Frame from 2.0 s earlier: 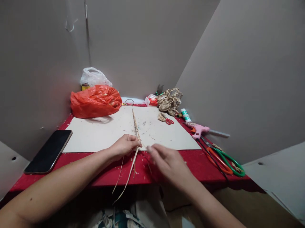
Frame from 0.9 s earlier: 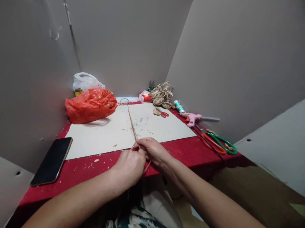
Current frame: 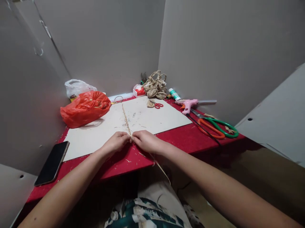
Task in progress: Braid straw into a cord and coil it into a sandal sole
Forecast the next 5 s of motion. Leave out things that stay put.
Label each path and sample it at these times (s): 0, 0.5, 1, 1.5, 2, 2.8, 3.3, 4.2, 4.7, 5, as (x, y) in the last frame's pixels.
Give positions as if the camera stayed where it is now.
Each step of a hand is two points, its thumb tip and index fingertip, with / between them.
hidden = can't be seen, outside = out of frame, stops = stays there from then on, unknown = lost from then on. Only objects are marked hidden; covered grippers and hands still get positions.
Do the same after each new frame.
left hand: (131, 138)/(131, 142) (133, 137)/(131, 142) (133, 138)/(132, 141) (133, 138)/(131, 144) (136, 154)/(136, 156) (134, 138)/(135, 144) (134, 139)/(133, 143) (135, 138)/(132, 144) (127, 145)/(127, 148) (132, 159)/(131, 161)
right hand: (131, 140)/(134, 144) (135, 138)/(136, 143) (133, 146)/(138, 152) (130, 137)/(138, 142) (132, 139)/(134, 144) (135, 139)/(136, 146) (139, 141)/(141, 147) (130, 136)/(137, 145) (129, 137)/(132, 144) (130, 140)/(131, 145)

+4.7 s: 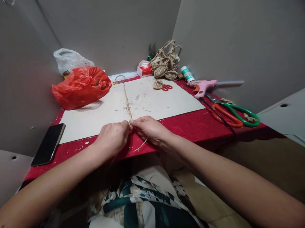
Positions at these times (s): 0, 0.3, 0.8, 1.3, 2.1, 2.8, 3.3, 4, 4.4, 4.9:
left hand: (127, 129)/(127, 133) (132, 145)/(131, 146) (134, 121)/(133, 130) (134, 125)/(133, 130) (134, 124)/(132, 129) (131, 126)/(129, 135) (128, 122)/(127, 129) (135, 126)/(134, 133) (138, 127)/(134, 133) (138, 124)/(136, 130)
right hand: (130, 121)/(133, 129) (131, 125)/(132, 130) (131, 126)/(134, 131) (136, 126)/(138, 131) (137, 129)/(141, 136) (131, 122)/(134, 130) (132, 124)/(137, 128) (137, 128)/(139, 134) (138, 138)/(137, 139) (132, 121)/(137, 131)

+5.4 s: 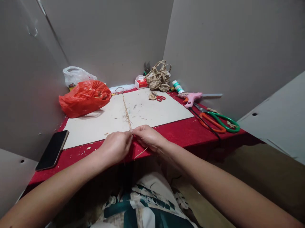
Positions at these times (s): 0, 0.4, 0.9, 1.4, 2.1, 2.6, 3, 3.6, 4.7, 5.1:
left hand: (131, 139)/(131, 143) (127, 131)/(127, 136) (134, 132)/(132, 139) (136, 132)/(133, 138) (134, 130)/(130, 137) (130, 142)/(130, 145) (126, 131)/(127, 134) (135, 133)/(131, 138) (135, 132)/(132, 138) (128, 140)/(128, 143)
right hand: (130, 131)/(134, 138) (132, 133)/(134, 137) (135, 135)/(137, 142) (136, 137)/(135, 142) (129, 130)/(133, 141) (129, 133)/(134, 140) (131, 132)/(132, 137) (134, 136)/(136, 143) (129, 132)/(135, 142) (130, 133)/(136, 141)

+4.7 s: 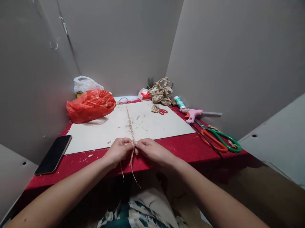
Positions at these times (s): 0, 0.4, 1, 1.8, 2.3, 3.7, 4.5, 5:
left hand: (139, 143)/(135, 148) (131, 149)/(130, 153) (129, 141)/(131, 144) (137, 146)/(135, 152) (137, 148)/(135, 152) (138, 147)/(136, 152) (132, 151)/(131, 157) (129, 147)/(131, 150)
right hand: (133, 142)/(138, 153) (133, 143)/(139, 152) (134, 144)/(138, 152) (138, 150)/(139, 155) (139, 153)/(138, 159) (139, 144)/(139, 143) (131, 147)/(137, 155) (133, 149)/(134, 153)

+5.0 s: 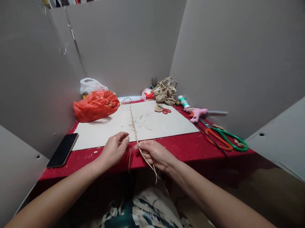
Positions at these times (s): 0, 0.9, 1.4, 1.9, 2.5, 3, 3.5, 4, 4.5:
left hand: (132, 144)/(133, 147) (142, 145)/(137, 151) (142, 145)/(139, 152) (140, 144)/(137, 151) (137, 159)/(137, 158) (135, 145)/(138, 150) (140, 145)/(136, 152) (140, 148)/(138, 153) (140, 147)/(138, 153)
right hand: (136, 145)/(136, 149) (142, 148)/(143, 153) (140, 162)/(141, 169) (135, 144)/(140, 153) (133, 145)/(141, 155) (134, 145)/(139, 153) (140, 148)/(140, 154) (143, 154)/(146, 160) (142, 159)/(147, 167)

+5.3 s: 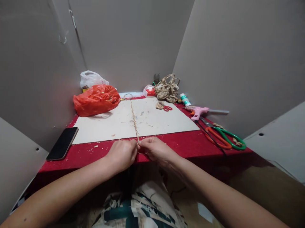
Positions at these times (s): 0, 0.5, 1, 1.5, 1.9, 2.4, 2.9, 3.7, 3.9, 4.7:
left hand: (136, 147)/(135, 151) (133, 139)/(133, 145) (139, 143)/(139, 151) (141, 144)/(140, 150) (142, 143)/(140, 149) (138, 146)/(140, 152) (139, 165)/(138, 165) (144, 143)/(141, 151) stops
right hand: (137, 141)/(142, 150) (138, 143)/(139, 149) (138, 146)/(140, 153) (143, 152)/(142, 156) (146, 143)/(146, 149) (135, 142)/(142, 151) (136, 143)/(139, 151) (142, 147)/(144, 154) (146, 147)/(146, 154) (143, 141)/(143, 144)

